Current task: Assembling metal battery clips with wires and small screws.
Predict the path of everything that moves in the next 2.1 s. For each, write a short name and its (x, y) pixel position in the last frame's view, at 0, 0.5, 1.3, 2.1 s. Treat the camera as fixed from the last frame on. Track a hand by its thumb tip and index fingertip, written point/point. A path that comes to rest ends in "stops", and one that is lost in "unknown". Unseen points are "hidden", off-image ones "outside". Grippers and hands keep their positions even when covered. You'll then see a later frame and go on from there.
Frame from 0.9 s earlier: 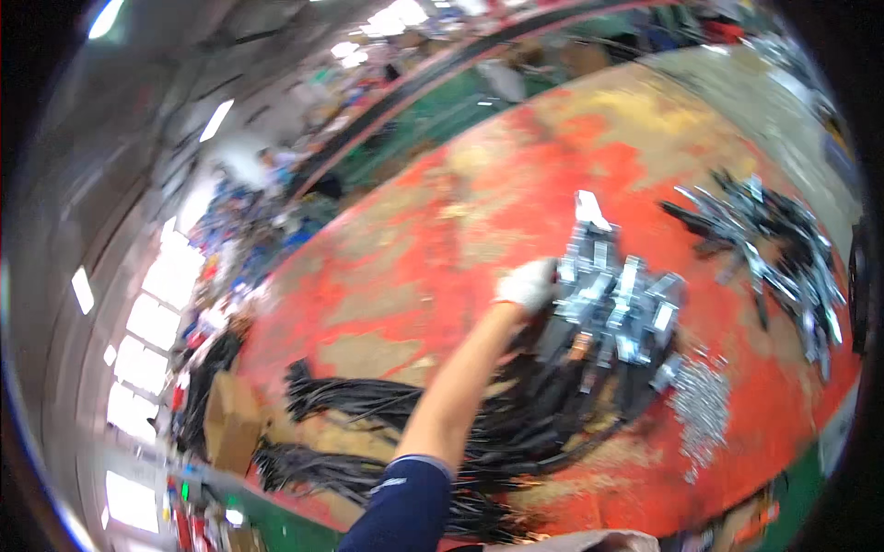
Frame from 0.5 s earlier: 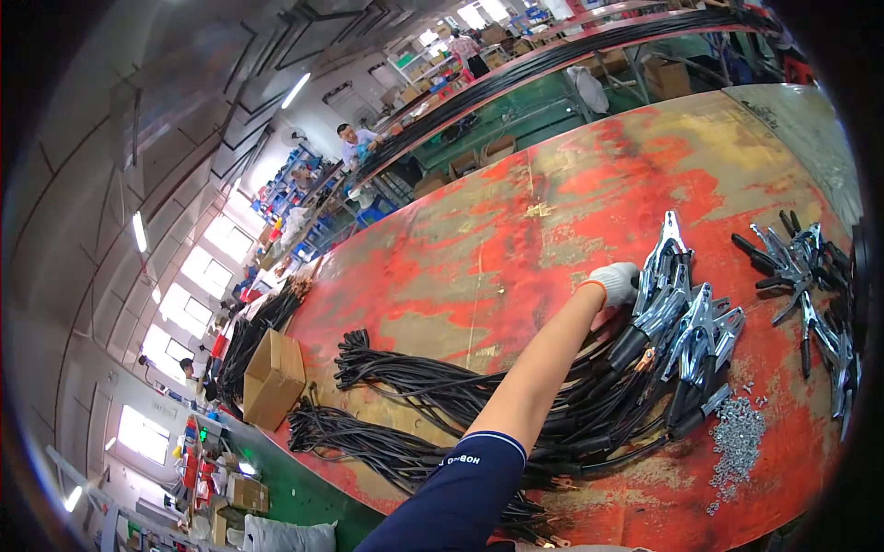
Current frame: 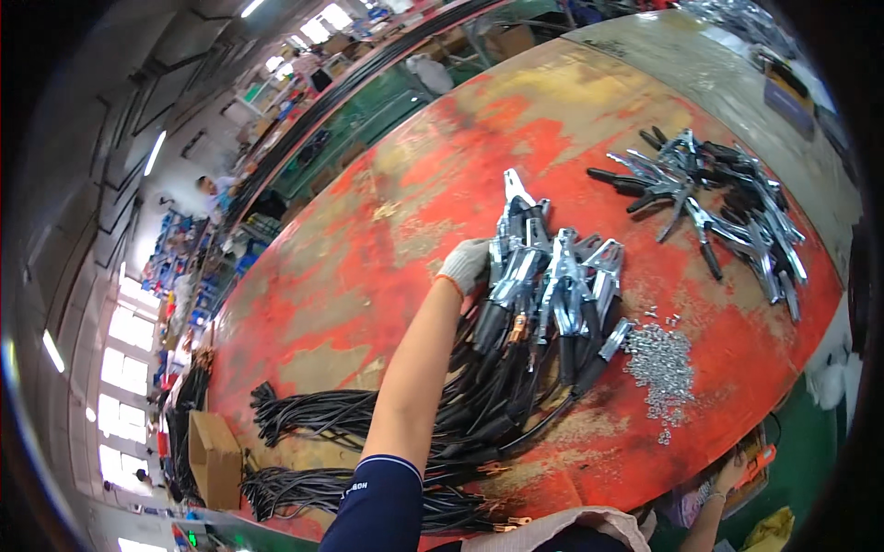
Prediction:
metal battery clamp with black handles and cable: (519, 207) (519, 207) (462, 180) (590, 262)
left hand: (496, 254)/(502, 252) (497, 228)/(502, 233) (464, 202)/(465, 195) (570, 339)/(572, 316)
right hand: (735, 451)/(740, 449) (732, 459)/(735, 458) (750, 460)/(751, 453) (654, 395)/(653, 365)

